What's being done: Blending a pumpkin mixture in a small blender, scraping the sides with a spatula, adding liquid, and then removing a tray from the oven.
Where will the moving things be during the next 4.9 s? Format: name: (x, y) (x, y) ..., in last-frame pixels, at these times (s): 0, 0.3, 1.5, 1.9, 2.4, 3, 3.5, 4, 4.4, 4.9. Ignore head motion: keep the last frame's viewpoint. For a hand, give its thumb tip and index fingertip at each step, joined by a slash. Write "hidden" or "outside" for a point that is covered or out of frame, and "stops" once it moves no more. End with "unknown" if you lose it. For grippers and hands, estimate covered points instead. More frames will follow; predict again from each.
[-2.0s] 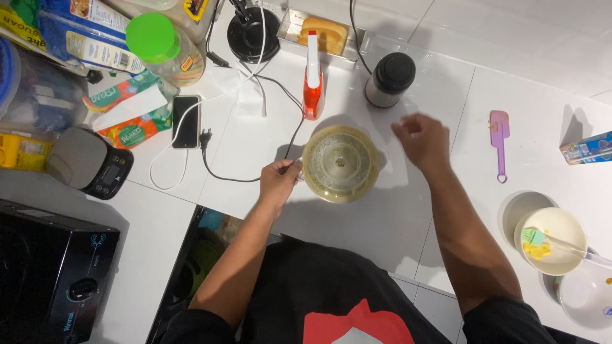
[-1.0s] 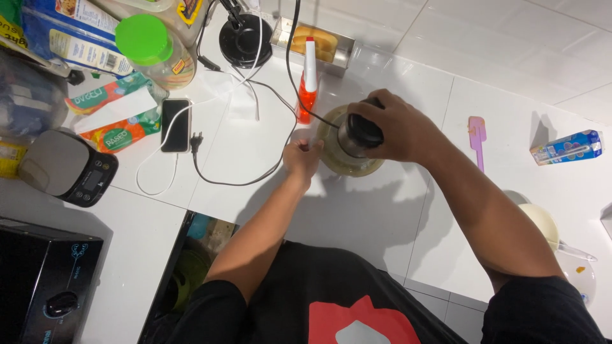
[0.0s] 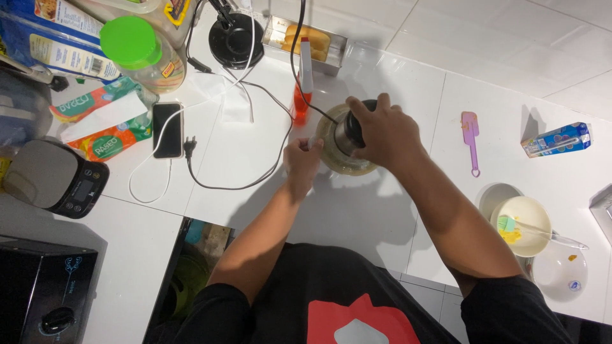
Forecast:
right hand: (355, 155)/(350, 101) (325, 95)/(346, 102) (341, 109)/(346, 112) stops

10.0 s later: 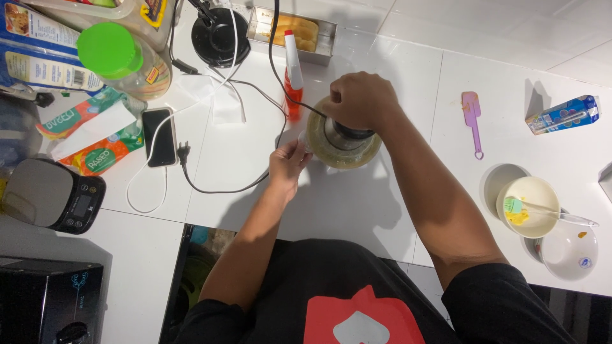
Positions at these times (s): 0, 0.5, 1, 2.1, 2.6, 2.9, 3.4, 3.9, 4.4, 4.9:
black and steel blender motor unit: (348, 131) (346, 121) (379, 62) hidden (381, 66) stops
clear plastic blender lid: (344, 145) (344, 145) (345, 128) (420, 53) (430, 178) (402, 171) stops
steel blender bowl with blade: (344, 149) (340, 146) (354, 133) (354, 133) (354, 133) (354, 133) (341, 130) (325, 150) (320, 157) (325, 154)
purple spatula: (471, 118) (471, 118) (471, 118) (471, 118) (471, 118) (471, 118) (465, 113) (383, 137) (308, 140) (341, 139)
left hand: (304, 141)/(307, 138) (306, 143)/(307, 138) (306, 146)/(306, 140) (364, 96)/(363, 90) (408, 209)/(405, 209) (363, 175)/(344, 165) (300, 143)/(309, 145) (286, 125)/(301, 121) (292, 126)/(296, 122) (290, 131)/(291, 127)
right hand: (331, 105)/(338, 110) (338, 151)/(338, 88) (374, 83)/(386, 22) (489, 33)/(461, 49) (463, 169)/(461, 166) (450, 163)/(448, 162) (470, 137)/(473, 132) (423, 143)/(404, 131) (329, 131)/(336, 133) (360, 139)/(369, 135)

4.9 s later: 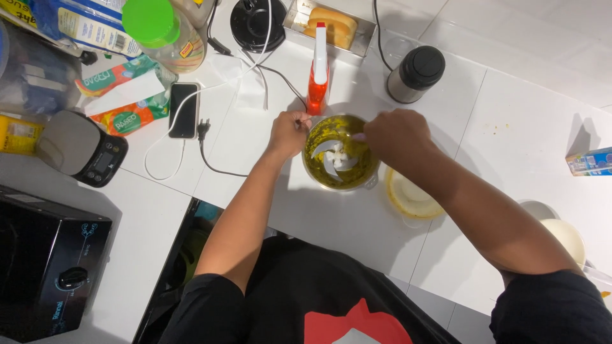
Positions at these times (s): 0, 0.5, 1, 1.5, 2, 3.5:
steel blender bowl with blade: (340, 153) (345, 150) (348, 146) (347, 147) (350, 144) (353, 150)
purple spatula: (357, 140) (358, 148) (349, 158) (341, 168) (362, 157) (339, 135)
left hand: (309, 124)/(311, 120) (304, 133)/(308, 134) (305, 152)/(307, 154) (311, 167)/(314, 170) (313, 163)/(314, 164) (324, 178)/(322, 179)
right hand: (376, 143)/(387, 141) (380, 153)/(388, 151) (377, 152)/(386, 155) (353, 167)/(359, 173) (388, 147)/(394, 151) (362, 150)/(363, 168)

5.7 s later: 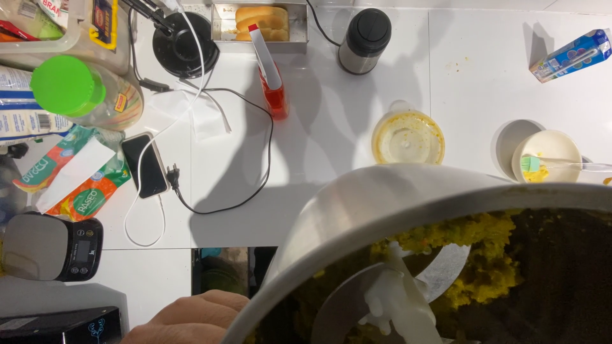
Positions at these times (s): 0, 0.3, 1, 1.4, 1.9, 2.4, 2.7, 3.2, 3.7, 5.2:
clear plastic blender lid: (408, 140) (408, 140) (408, 140) (408, 140) (408, 140) (408, 140) (408, 140) (408, 140) (410, 151) (339, 152)
steel blender bowl with blade: (430, 272) (380, 215) (331, 160) (330, 161) (329, 159) (330, 159) (330, 159) (331, 155) (330, 159) (337, 154)
purple spatula: hidden hidden (359, 129) (334, 147) (342, 159) (347, 154) (350, 155) (372, 157) (493, 134) (385, 210)

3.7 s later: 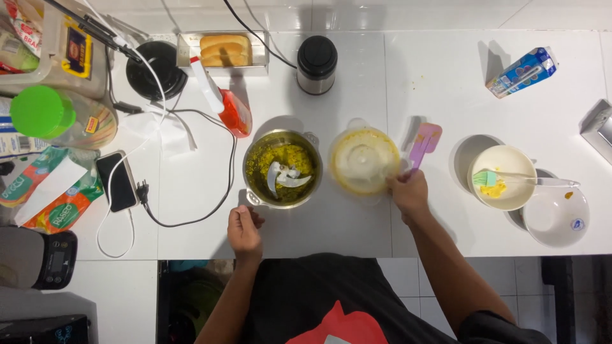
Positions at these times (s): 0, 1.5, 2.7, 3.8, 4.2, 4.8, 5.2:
black and steel blender motor unit: (317, 65) (317, 65) (307, 57) (285, 124) (288, 130) stops
clear plastic blender lid: (364, 161) (278, 163) (282, 148) (278, 150) stops
steel blender bowl with blade: (282, 169) (282, 165) (287, 150) stops
purple spatula: (423, 146) (293, 218) (319, 120) stops
left hand: (240, 206)/(253, 212) (246, 189)/(241, 186) (252, 166)/(255, 166) (250, 148)/(258, 155) stops
right hand: (392, 176)/(402, 175) (316, 182)/(325, 185) (293, 73)/(289, 33) (265, 151)/(261, 103) (236, 113)/(253, 97) (250, 115)/(267, 114) (251, 109)/(267, 115)

